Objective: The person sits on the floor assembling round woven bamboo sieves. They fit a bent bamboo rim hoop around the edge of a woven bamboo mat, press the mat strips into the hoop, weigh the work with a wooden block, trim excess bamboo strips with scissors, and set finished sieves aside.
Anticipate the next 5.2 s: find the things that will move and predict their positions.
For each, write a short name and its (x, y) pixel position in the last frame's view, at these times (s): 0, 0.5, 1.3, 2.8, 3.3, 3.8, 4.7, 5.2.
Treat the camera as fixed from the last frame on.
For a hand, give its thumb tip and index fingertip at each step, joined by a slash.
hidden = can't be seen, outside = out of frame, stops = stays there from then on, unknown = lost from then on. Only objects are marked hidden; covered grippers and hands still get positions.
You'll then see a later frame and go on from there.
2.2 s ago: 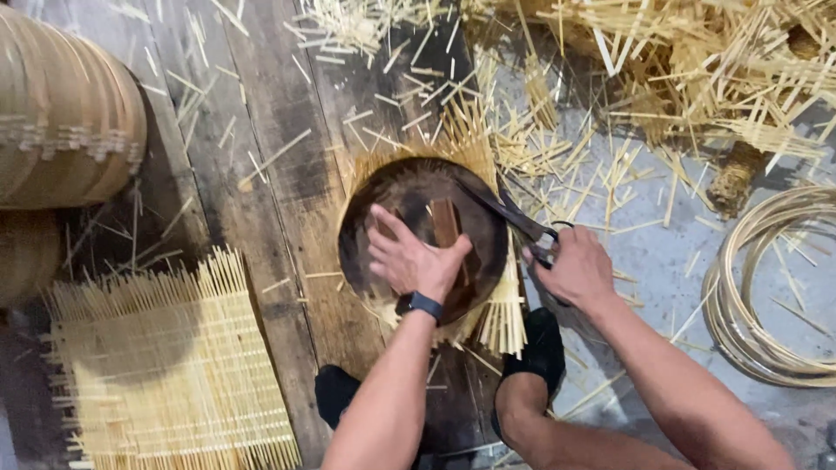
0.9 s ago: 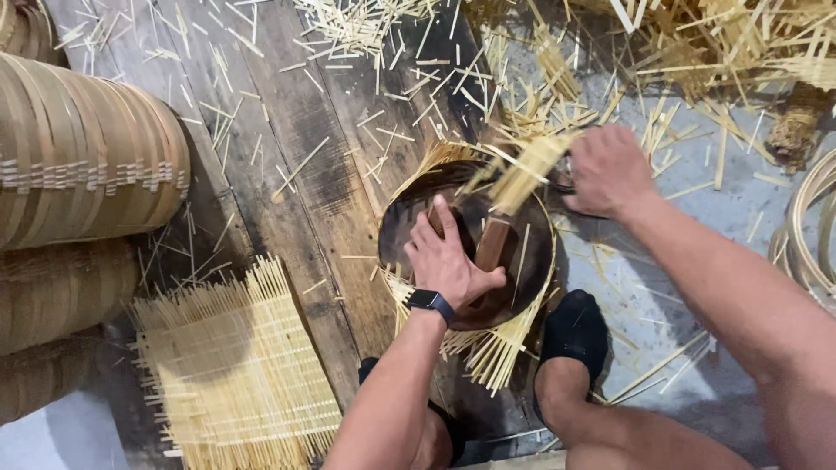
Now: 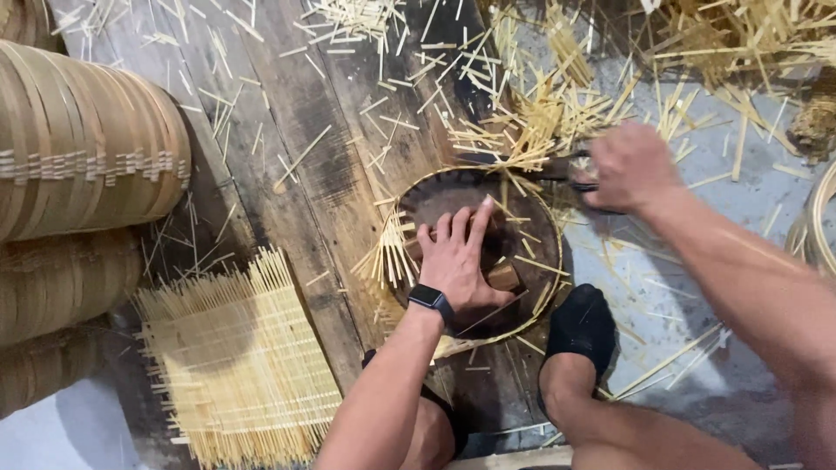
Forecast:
large black scissors: (551, 168) (543, 172) (560, 171) (567, 165) (552, 164) (546, 167) (661, 108) (630, 122)
round dark wooden block with two handles: (475, 253) (465, 251) (462, 252) (459, 245) (465, 245) (460, 249) (469, 250) (459, 248)
round woven bamboo sieve: (475, 255) (465, 253) (462, 252) (460, 247) (466, 246) (462, 250) (470, 251) (460, 248)
left hand: (506, 302)/(482, 198) (496, 224)/(409, 235) (508, 270)/(442, 210) (471, 292)/(494, 241) (471, 296)/(502, 267) (455, 313)/(490, 290) (484, 169)/(475, 159) (496, 241)/(439, 197)
right hand: (578, 184)/(603, 164) (588, 183)/(606, 162) (606, 177)/(618, 172) (598, 171)/(620, 158) (612, 175)/(629, 164) (597, 181)/(623, 167) (605, 199)/(623, 176) (666, 174)/(692, 139)

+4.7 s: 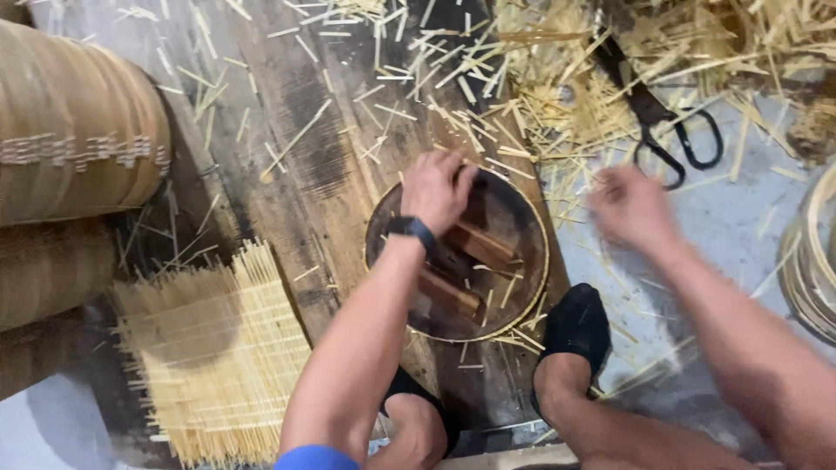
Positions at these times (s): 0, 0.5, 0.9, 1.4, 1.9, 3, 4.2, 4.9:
large black scissors: (649, 110) (618, 122) (621, 190) (538, 192) (538, 192) (599, 163) stops
round dark wooden block with two handles: (456, 253) (446, 252) (450, 253) (455, 252) (454, 250) (466, 252) (477, 220) (477, 206)
round woven bamboo sieve: (457, 255) (449, 251) (448, 255) (450, 258) (450, 253) (467, 254) (468, 242) (462, 232)
left hand: (472, 171)/(462, 159) (483, 244)/(426, 200) (494, 267)/(479, 208) (500, 266)/(483, 209) (499, 262)/(485, 208) (484, 164)/(468, 160) (410, 284)/(408, 290) (406, 255)/(394, 259)
right hand: (592, 200)/(610, 177) (651, 175)/(678, 141) (620, 242)/(632, 223) (569, 214)/(599, 197) (573, 216)/(602, 196) (548, 226)/(558, 228) (559, 239)/(570, 239) (522, 229)/(537, 206)

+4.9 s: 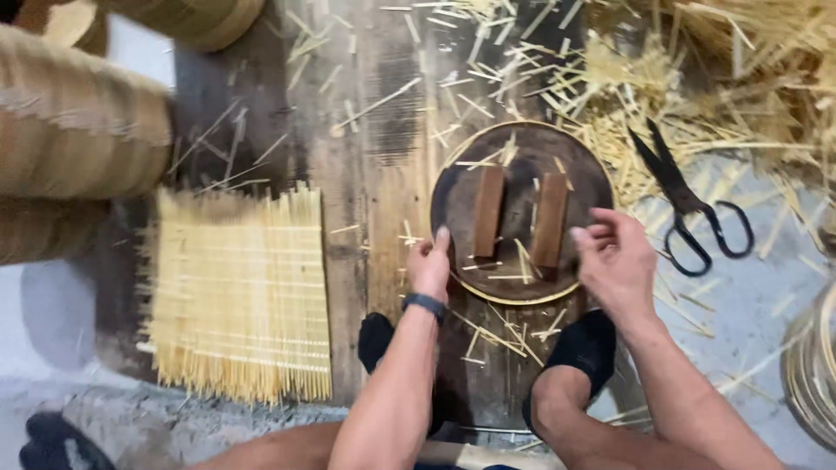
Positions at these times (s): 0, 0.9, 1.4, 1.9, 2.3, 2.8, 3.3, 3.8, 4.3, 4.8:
round dark wooden block with two handles: (522, 211) (566, 181) (610, 258) (606, 274) (541, 208) (503, 188) hidden hidden hidden hidden
round woven bamboo sieve: (522, 214) (530, 158) (420, 162) outside outside hidden hidden hidden hidden hidden
square woven bamboo mat: (239, 291) (239, 291) (239, 291) (239, 291) (239, 291) (240, 278) (467, 183) (488, 189) (480, 188) (465, 193)
left hand: (443, 237)/(428, 239) (485, 184)/(485, 149) (375, 226)/(390, 217) (407, 38)/(423, 50) (345, 253)/(286, 233) (329, 284)/(312, 278) (449, 290)/(480, 267) (389, 203)/(380, 194) (395, 207)/(386, 198) (389, 197)/(346, 178)
right hand: (569, 234)/(588, 219) (552, 228)/(544, 198) (682, 272)/(657, 230) (666, 332)/(643, 307) (602, 235)/(575, 220) (530, 280)/(520, 294) (612, 206)/(594, 193) (589, 214)/(587, 202) (821, 259)/outside outside

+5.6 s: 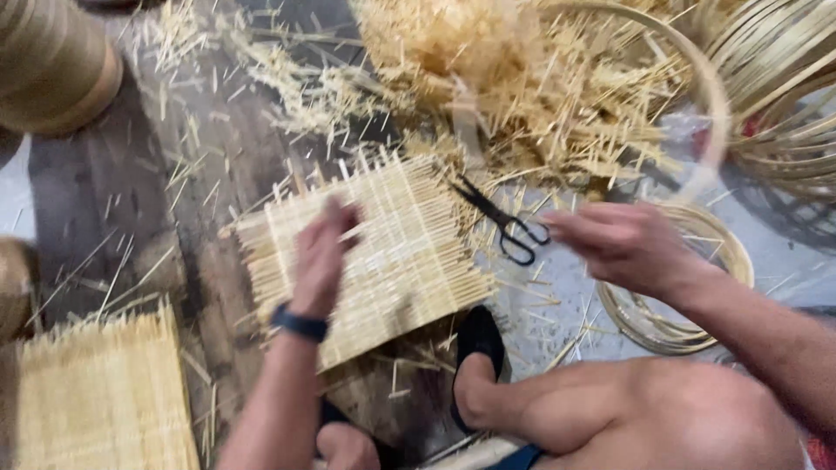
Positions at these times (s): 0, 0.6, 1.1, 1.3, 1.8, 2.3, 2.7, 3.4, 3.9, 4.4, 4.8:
bamboo rim hoop: (607, 111) (353, 222) (356, 270) (304, 208) (304, 225) (320, 239) (347, 255) (353, 251) (357, 256) (356, 241) (356, 245)
left hand: (329, 202)/(351, 206) (261, 219)/(285, 217) (288, 225)/(278, 254) (249, 204)/(276, 218) (221, 228)/(255, 235) (236, 245)/(255, 259) (289, 279)/(282, 269) (292, 281)/(283, 281) (293, 283)/(289, 284) (329, 199)/(328, 193) (337, 201)/(344, 198)
right hand: (564, 236)/(547, 224) (455, 126)/(446, 162) (435, 177)/(463, 201) (420, 186)/(425, 174) (431, 163)/(414, 162) (420, 195)/(413, 184) (428, 230)/(432, 223) (430, 228)/(436, 222) (441, 237)/(443, 233) (363, 348)/(348, 297) (380, 234)/(377, 233)

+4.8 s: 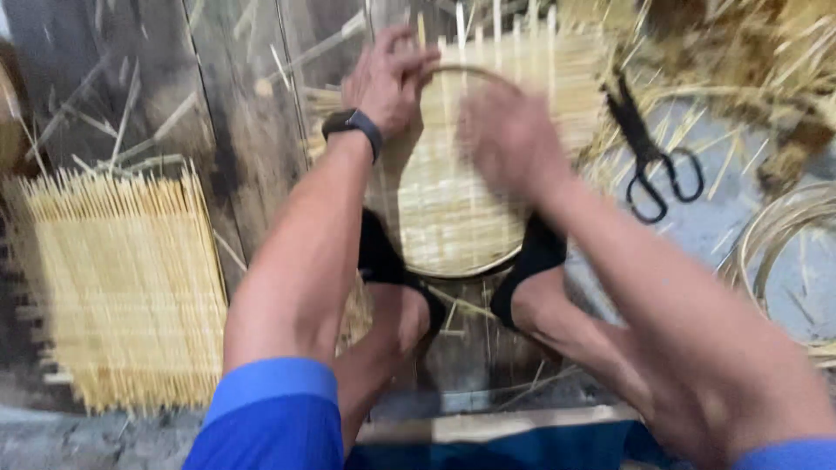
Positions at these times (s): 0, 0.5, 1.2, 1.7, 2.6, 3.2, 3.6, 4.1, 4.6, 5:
large black scissors: (645, 150) (645, 150) (645, 150) (645, 150) (645, 150) (606, 161) (604, 217) (555, 154) (543, 148) (549, 151)
round dark wooden block with two handles: hidden hidden hidden hidden (462, 153) (451, 174) (438, 182) (447, 178) (452, 189) (458, 195)
square woven bamboo mat: (460, 167) (458, 163) (442, 212) (442, 212) (487, 152) (461, 170) (447, 181) (456, 181) (462, 188) (469, 194)
bamboo rim hoop: (460, 171) (459, 163) (442, 216) (442, 216) (488, 164) (459, 172) (445, 181) (457, 178) (464, 187) (470, 192)
left hand: (429, 64)/(437, 56) (431, 63)/(426, 86) (304, 102)/(306, 107) (293, 160)/(294, 177) (265, 118)/(304, 112) (488, 133)/(399, 150) (478, 172)/(374, 149) (490, 170)/(381, 154) (489, 198)/(399, 143) (489, 221)/(422, 136)
right hand: (480, 132)/(474, 127) (467, 74)/(469, 84) (579, 71)/(548, 93) (701, 199)/(700, 178) (644, 129)/(599, 127) (608, 196)/(638, 173) (598, 247)/(626, 247) (576, 175)/(596, 170) (568, 181)/(598, 167) (577, 184)/(606, 170)

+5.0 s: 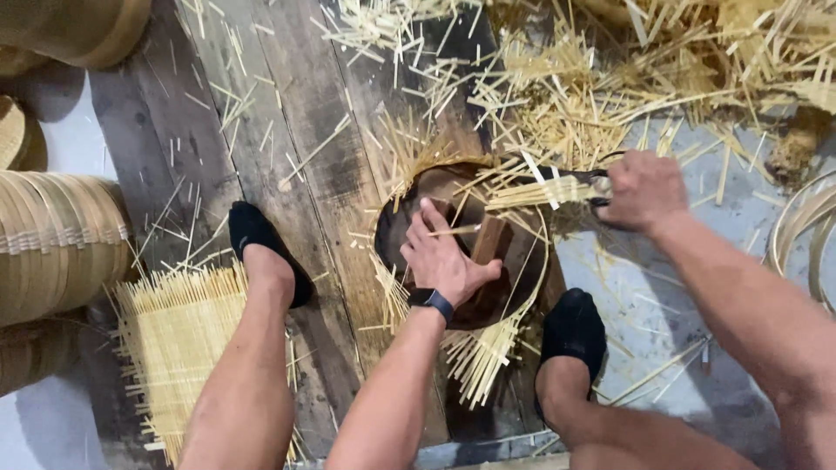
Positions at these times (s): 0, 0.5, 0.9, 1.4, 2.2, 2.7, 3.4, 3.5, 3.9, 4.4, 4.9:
large black scissors: (562, 179) (552, 183) (554, 186) (539, 187) (527, 185) (551, 202) (571, 189) (571, 187) (575, 210) (582, 187) (647, 128)
left hand: (497, 265)/(418, 201) (487, 286)/(440, 195) (523, 261)/(442, 205) (494, 296)/(488, 221) (507, 267)/(451, 218) (492, 285)/(450, 223) (475, 294)/(478, 230) (478, 291)/(478, 231) (481, 291)/(480, 232) (468, 297)/(487, 245) (476, 294)/(486, 253)
right hand: (596, 207)/(626, 188) (568, 199)/(602, 179) (590, 206)/(611, 180) (590, 207)/(613, 189) (573, 216)/(589, 194) (565, 211)/(587, 183) (583, 197)/(601, 181) (577, 209)/(601, 182) (601, 219)/(624, 220) (599, 191)/(633, 196) (637, 142)/(677, 132)

